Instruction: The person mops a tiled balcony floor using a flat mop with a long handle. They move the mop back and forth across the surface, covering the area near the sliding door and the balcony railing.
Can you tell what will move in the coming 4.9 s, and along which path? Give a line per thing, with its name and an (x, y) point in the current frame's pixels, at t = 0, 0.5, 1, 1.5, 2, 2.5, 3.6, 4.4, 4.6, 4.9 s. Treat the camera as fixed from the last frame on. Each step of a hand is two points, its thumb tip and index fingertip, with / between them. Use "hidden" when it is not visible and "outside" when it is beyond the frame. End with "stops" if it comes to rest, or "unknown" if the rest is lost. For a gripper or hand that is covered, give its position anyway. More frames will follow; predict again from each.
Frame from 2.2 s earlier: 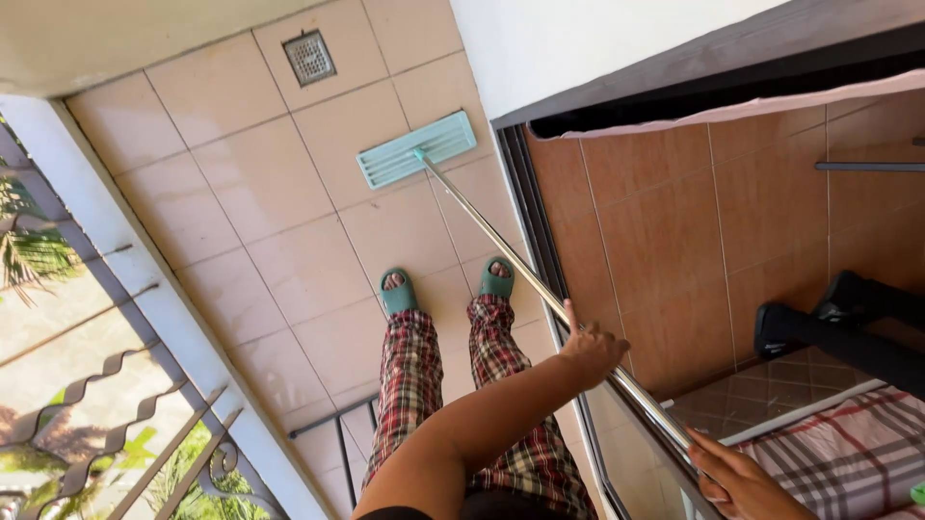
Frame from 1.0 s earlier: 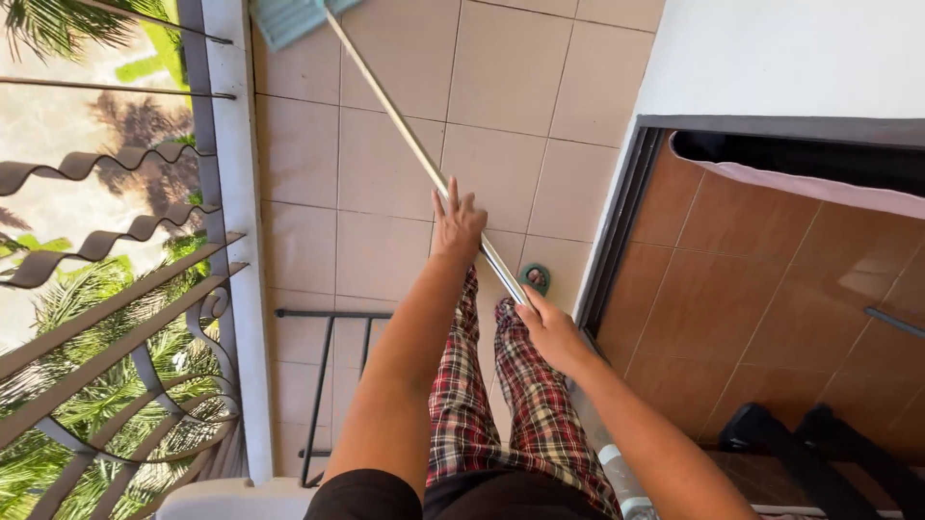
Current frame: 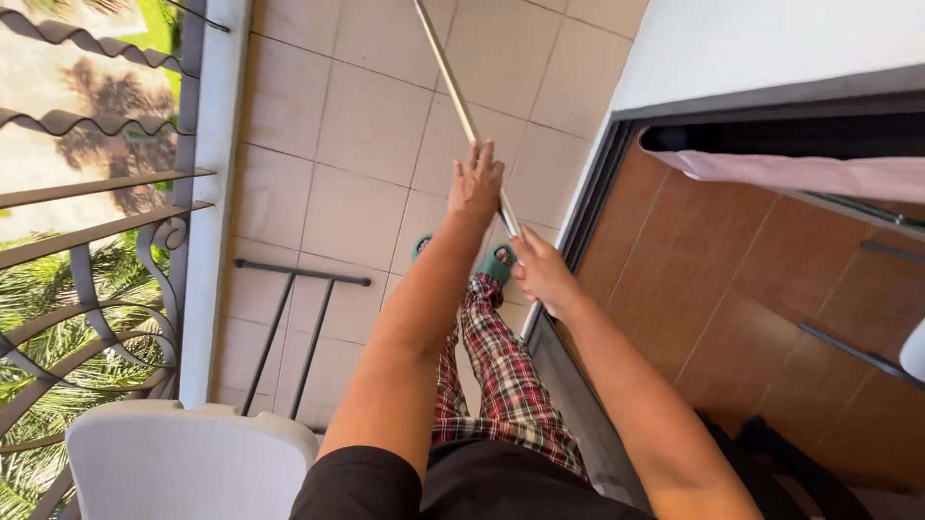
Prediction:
flat mop with teal head and long metal handle: (454, 92) (467, 188) (425, 17) outside (297, 62) (335, 204) (312, 251) (480, 209) (494, 219) (424, 239)
left hand: (492, 187)/(500, 172) (529, 322)/(555, 310) (452, 124)/(464, 115) (305, 71)/(317, 67) (359, 177)/(365, 168) (432, 299)/(445, 290) (430, 263)/(429, 250) (606, 262)/(621, 256) (605, 282)/(625, 277) (564, 313)/(588, 282)
right hand: (518, 244)/(523, 225) (579, 398)/(578, 369) (453, 182)/(448, 178) (271, 107)/(273, 117) (340, 230)/(356, 216) (468, 360)/(470, 327) (468, 318)/(458, 296) (711, 346)/(695, 309) (758, 380)/(736, 327) (756, 400)/(720, 337)

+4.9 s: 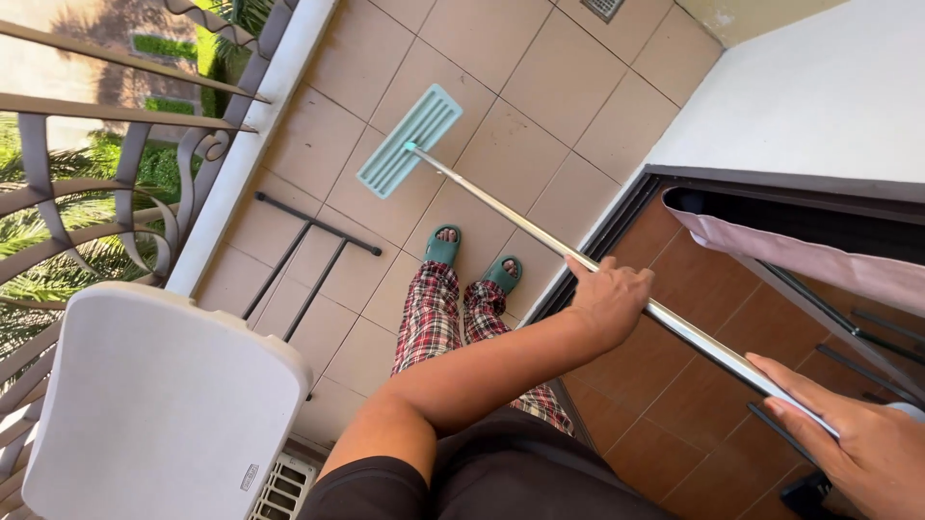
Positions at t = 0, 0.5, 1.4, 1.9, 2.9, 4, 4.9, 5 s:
flat mop with teal head and long metal handle: (509, 214) (370, 182) (583, 212) (370, 182) (641, 266) (626, 246) (672, 211) (696, 192)
left hand: (610, 311)/(637, 290) (456, 220)/(463, 215) (669, 288)/(682, 277) (449, 218)/(466, 201) (694, 358)/(708, 363) (594, 349)/(609, 337) (659, 328)/(693, 324) (671, 283)/(699, 276)
right hand: (778, 403)/(753, 352) (513, 271)/(499, 251) (790, 395)/(780, 344) (529, 260)/(516, 234) (817, 486)/(809, 442) (632, 444)/(630, 428) (722, 469)/(719, 431) (719, 389)/(715, 362)

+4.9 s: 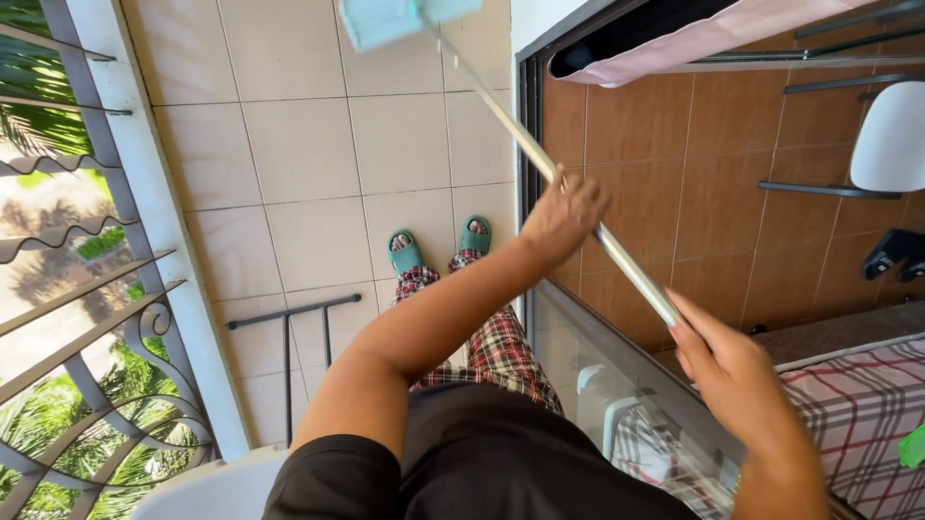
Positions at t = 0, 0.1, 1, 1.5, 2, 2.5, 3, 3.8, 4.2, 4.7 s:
flat mop with teal head and long metal handle: (509, 123) (517, 89) (495, 136) (511, 236) (510, 151) (480, 152) (500, 230) (565, 167) (523, 190) (483, 146)
left hand: (583, 221)/(607, 197) (569, 173)/(587, 150) (564, 243)/(567, 217) (620, 326)/(621, 309) (621, 267)/(648, 232) (551, 232)/(553, 223) (596, 319)/(596, 310) (685, 271)/(702, 271) (611, 271)/(632, 256) (527, 234)/(533, 225)
right hand: (679, 327)/(666, 289) (637, 258)/(628, 230) (607, 289)/(599, 271) (702, 394)/(685, 363) (717, 353)/(708, 318) (595, 310)/(588, 283) (687, 399)/(667, 363) (862, 421)/(811, 389) (703, 373)/(685, 339) (568, 317)/(572, 290)

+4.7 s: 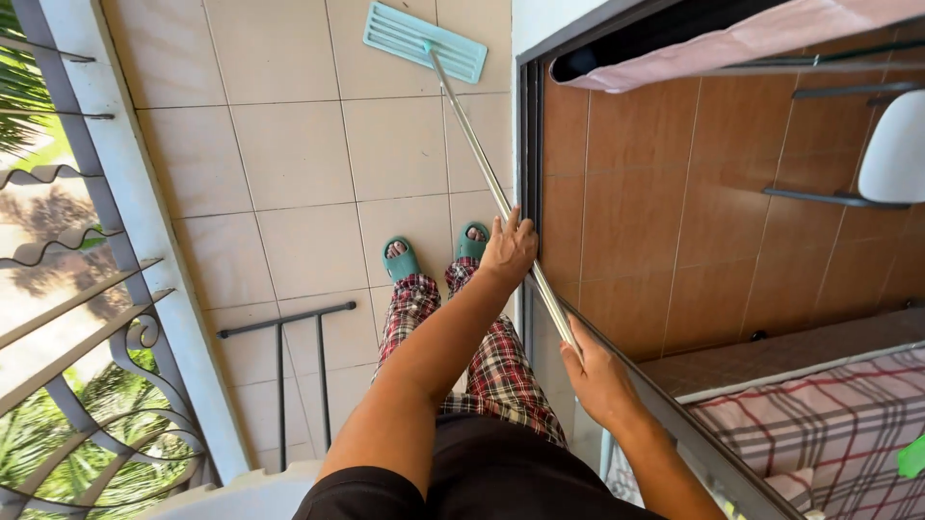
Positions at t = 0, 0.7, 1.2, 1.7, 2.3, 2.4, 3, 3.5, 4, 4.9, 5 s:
flat mop with teal head and long metal handle: (481, 159) (431, 165) (416, 100) (510, 70) (522, 220) (526, 235) (443, 246) (275, 256) (371, 243) (530, 278) (543, 272)
left hand: (526, 250)/(532, 239) (500, 254)/(496, 247) (495, 142)/(479, 151) (570, 157)/(565, 150) (580, 337)/(588, 326) (593, 345)/(596, 338) (555, 314)/(550, 313) (367, 261)/(357, 276) (465, 285)/(466, 288) (599, 368)/(603, 380) (606, 372)/(613, 373)
right hand: (568, 348)/(573, 316) (554, 353)/(553, 307) (576, 220)/(556, 179) (627, 234)/(623, 202) (640, 447)/(642, 402) (654, 463)/(657, 413) (673, 449)/(650, 379) (429, 332)/(409, 301) (548, 358)/(530, 318) outside/(697, 470) outside/(698, 468)

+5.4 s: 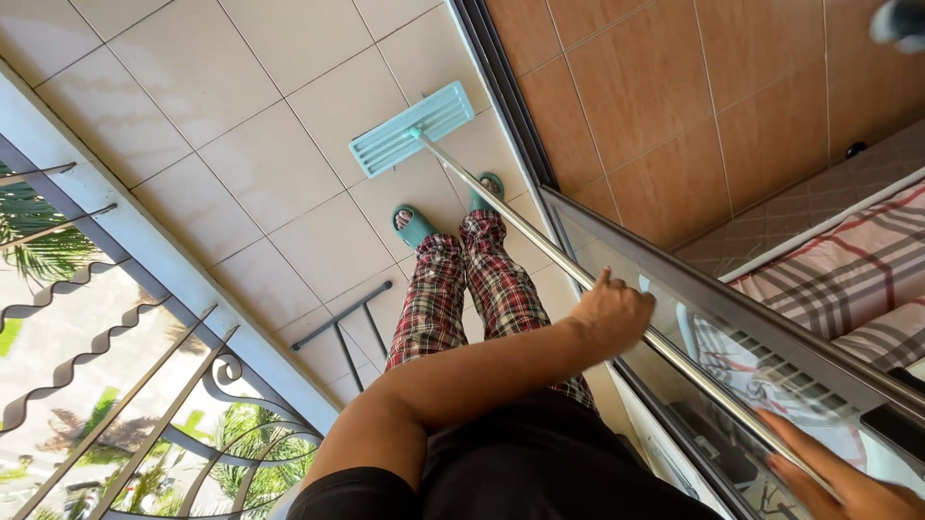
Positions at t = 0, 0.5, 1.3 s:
flat mop with teal head and long metal handle: (516, 220) (521, 210) (487, 219)
left hand: (635, 321)/(638, 318) (634, 311)/(635, 301) (556, 299)/(567, 297)
right hand: (760, 449)/(755, 397) (755, 419)/(752, 378) (645, 402)/(641, 363)

